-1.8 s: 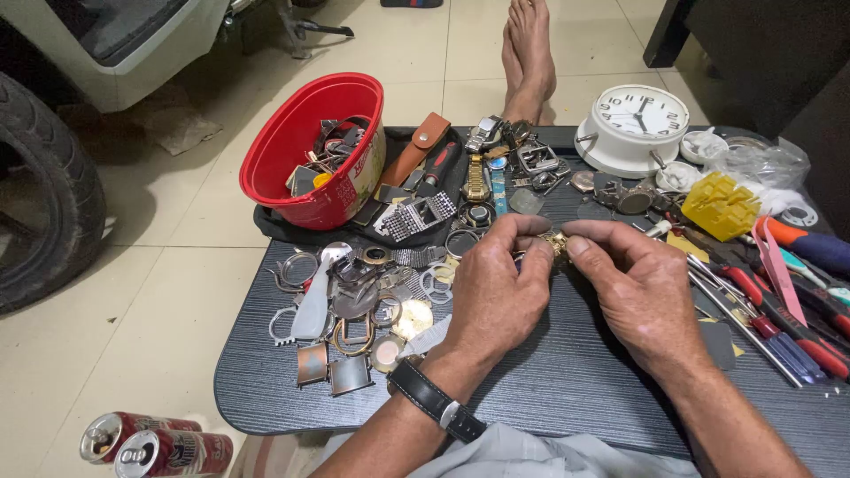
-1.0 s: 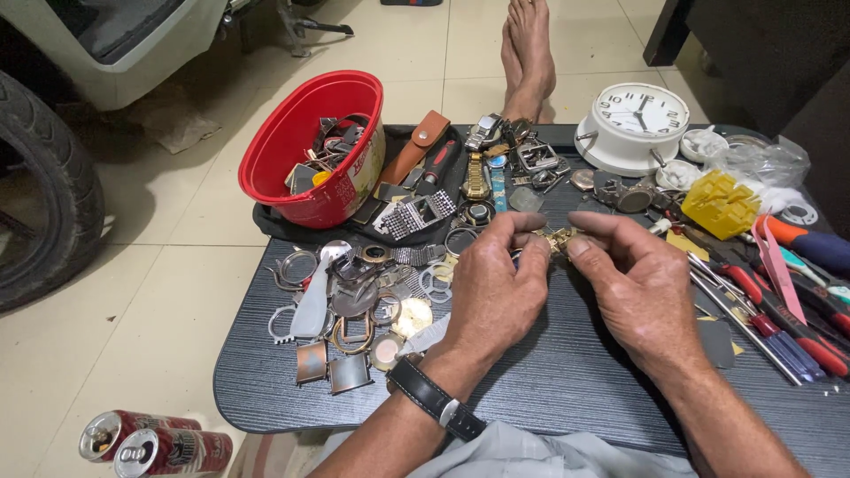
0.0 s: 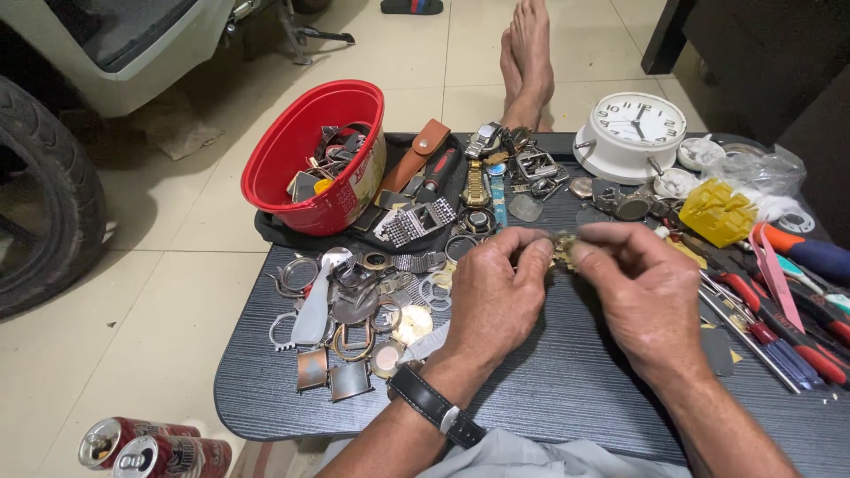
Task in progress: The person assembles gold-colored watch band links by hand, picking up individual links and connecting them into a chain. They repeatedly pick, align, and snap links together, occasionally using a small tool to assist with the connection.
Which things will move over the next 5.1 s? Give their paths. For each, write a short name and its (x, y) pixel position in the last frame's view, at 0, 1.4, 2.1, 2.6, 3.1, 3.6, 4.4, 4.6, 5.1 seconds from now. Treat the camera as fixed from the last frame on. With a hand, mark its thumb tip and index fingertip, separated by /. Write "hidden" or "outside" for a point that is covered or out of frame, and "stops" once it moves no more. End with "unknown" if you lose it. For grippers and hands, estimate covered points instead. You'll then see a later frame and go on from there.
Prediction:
gold link-band wristwatch: (560, 248) (546, 251) (541, 259) (538, 258) (546, 263) (566, 255) stops
left hand: (540, 250)/(546, 251) (535, 240)/(534, 222) (534, 237)/(543, 254) (528, 236)/(540, 250) (534, 244)/(546, 254) (550, 252)/(553, 264) stops
right hand: (579, 257)/(578, 238) (555, 278)/(558, 252) (606, 258)/(606, 252) (596, 283)/(602, 275) (615, 261)/(616, 234) (581, 250)/(579, 229) (580, 253)/(572, 234) (586, 252)/(570, 232) (582, 255)/(580, 225)

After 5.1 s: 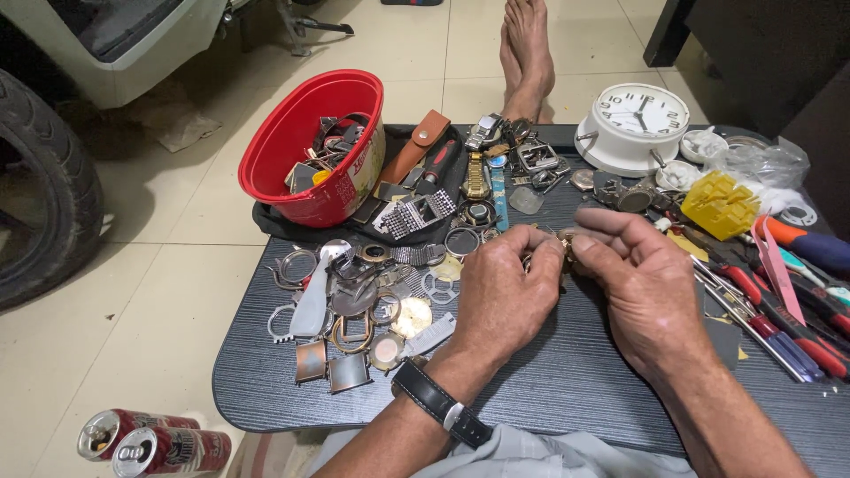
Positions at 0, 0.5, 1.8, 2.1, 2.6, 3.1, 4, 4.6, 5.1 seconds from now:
gold link-band wristwatch: (564, 247) (563, 246) (547, 253) (540, 259) (535, 260) (525, 244) (512, 227) stops
left hand: (552, 247)/(553, 258) (551, 249)/(555, 263) (543, 243)/(551, 253) (530, 236)/(538, 252) (523, 234)/(531, 249) (513, 227)/(524, 239) (499, 220)/(511, 229) stops
right hand: (582, 248)/(580, 219) (584, 240)/(600, 214) (625, 238)/(599, 226) (587, 282)/(586, 271) (564, 275)/(562, 272) (574, 261)/(580, 262) (562, 256)/(557, 247) (546, 275)/(553, 272) (546, 276)/(549, 271)

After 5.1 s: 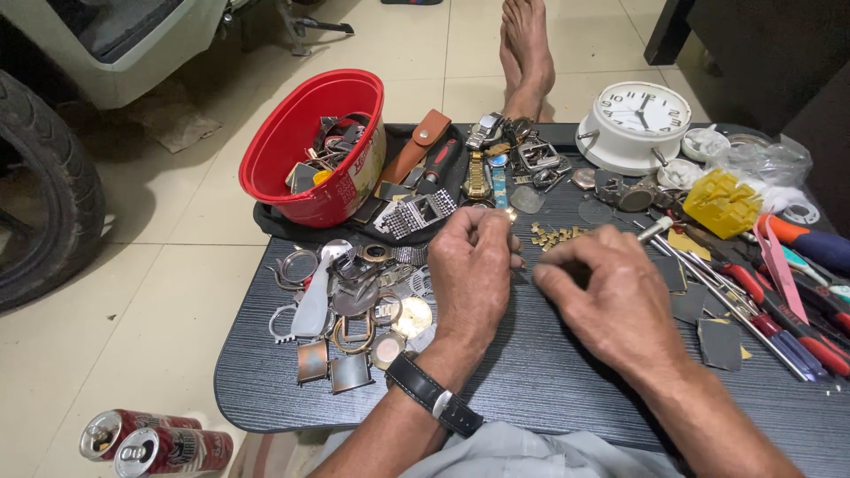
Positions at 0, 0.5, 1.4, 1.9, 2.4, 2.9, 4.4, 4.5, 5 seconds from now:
gold link-band wristwatch: (511, 223) (511, 224) (516, 221) (513, 220) (512, 221) (514, 221) (553, 238) stops
left hand: (502, 222)/(510, 226) (501, 220)/(511, 227) (503, 221)/(514, 225) (504, 222)/(515, 225) (503, 222)/(511, 228) (505, 218)/(516, 232) (539, 229)/(546, 242) stops
right hand: (547, 274)/(550, 269) (552, 271)/(549, 270) (566, 265)/(562, 269) (547, 275)/(550, 271) (559, 274)/(560, 277) (581, 254)/(584, 257) (569, 257)/(582, 215) (568, 256)/(587, 217) (568, 257)/(585, 222)

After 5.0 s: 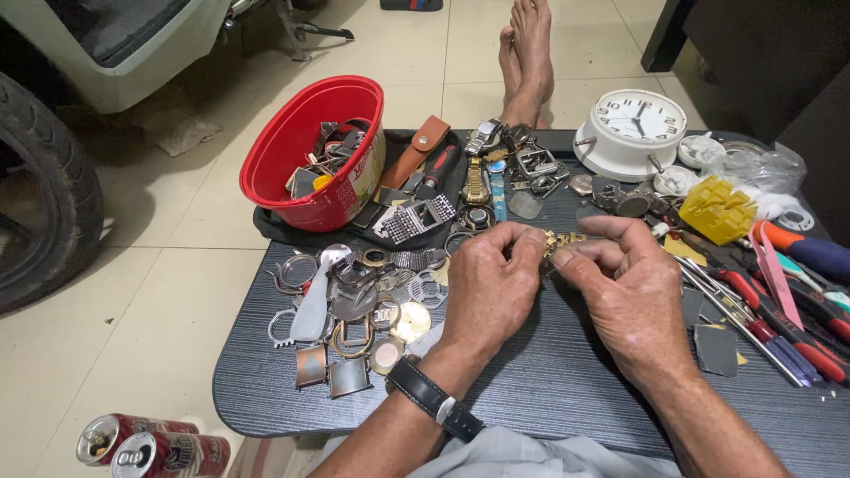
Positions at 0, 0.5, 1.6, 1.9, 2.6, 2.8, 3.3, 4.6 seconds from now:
right hand: (564, 264)/(581, 229) (568, 263)/(580, 233) (567, 265)/(572, 227) (566, 265)/(576, 230) (567, 267)/(578, 240) (565, 269)/(585, 243) (574, 259)/(558, 240) (568, 255)/(565, 250)

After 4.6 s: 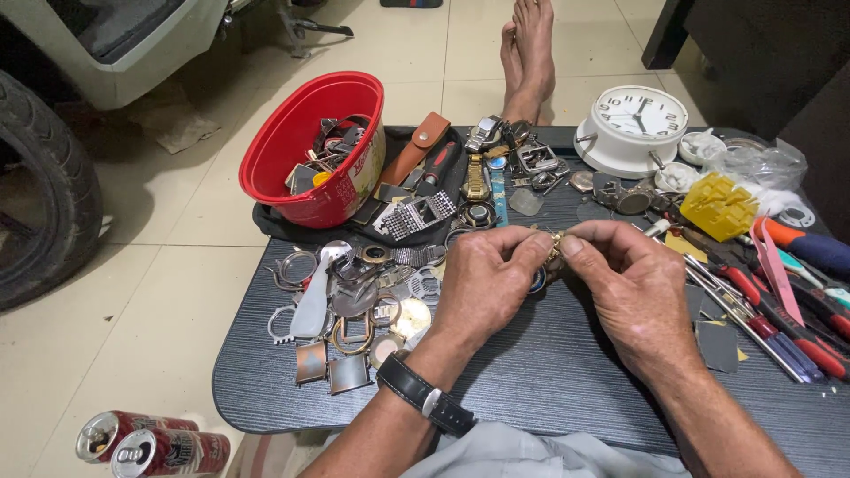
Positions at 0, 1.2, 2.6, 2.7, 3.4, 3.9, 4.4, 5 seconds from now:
gold link-band wristwatch: (552, 252) (542, 240) (546, 247) (546, 247) (532, 268) stops
small steel hammer: (725, 304) (725, 304) (725, 304) (725, 304) (725, 304) (725, 304) (690, 234) (584, 272)
left hand: (542, 244)/(547, 250) (525, 234)/(538, 241) (542, 245)/(549, 268) (538, 244)/(552, 264) (547, 279)/(531, 257) (538, 268)/(535, 271) (534, 272)/(529, 274) (536, 274)/(526, 275)
right hand: (568, 250)/(566, 245) (555, 244)/(554, 239) (545, 260)/(549, 231) (546, 256)/(551, 231) (555, 263)/(550, 262) (692, 271)/(696, 277) (705, 241)/(711, 266) (599, 285)/(600, 285)

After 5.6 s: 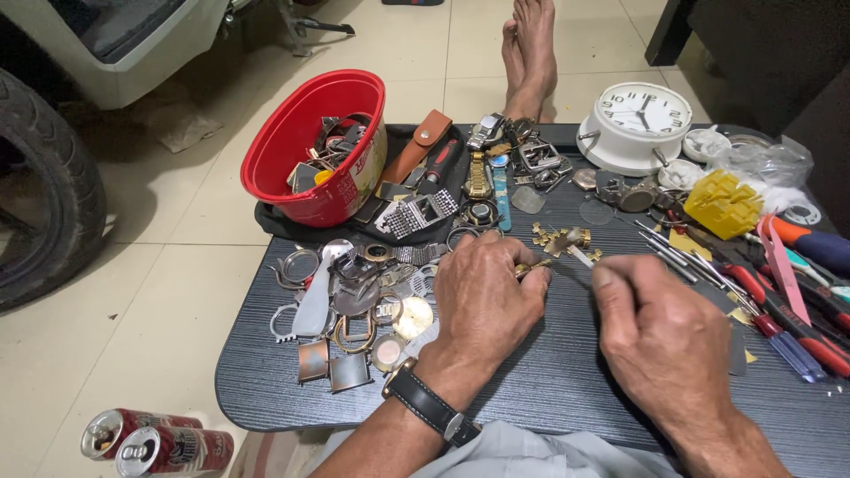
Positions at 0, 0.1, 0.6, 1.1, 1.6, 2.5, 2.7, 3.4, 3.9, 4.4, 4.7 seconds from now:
gold link-band wristwatch: (530, 268) (529, 269) (529, 269) (532, 229) (565, 238) (559, 251) (558, 251) (561, 252) (558, 264) (536, 256) (533, 264)
small steel hammer: (591, 268) (583, 273) (588, 271) (659, 252) (719, 310) (719, 310) (719, 310) (719, 310) (719, 310) (653, 252) (652, 255)
left hand: (539, 275)/(529, 272) (540, 274)/(530, 271) (541, 274)/(529, 275) (536, 235)/(527, 240) (557, 245)/(551, 249) (560, 265)/(555, 252) (561, 266)/(554, 260) (560, 267)/(557, 252) (552, 277)/(556, 272) (541, 262)/(531, 258) (537, 271)/(531, 272)
right hand: (606, 276)/(607, 275) (597, 285)/(600, 283) (601, 283)/(602, 282) (669, 261)/(673, 262) (590, 266)/(584, 254) (584, 255)/(578, 240) (582, 256)/(577, 242) (587, 251)/(594, 230) (582, 250)/(585, 239) (669, 268)/(686, 273) (673, 268)/(690, 293)

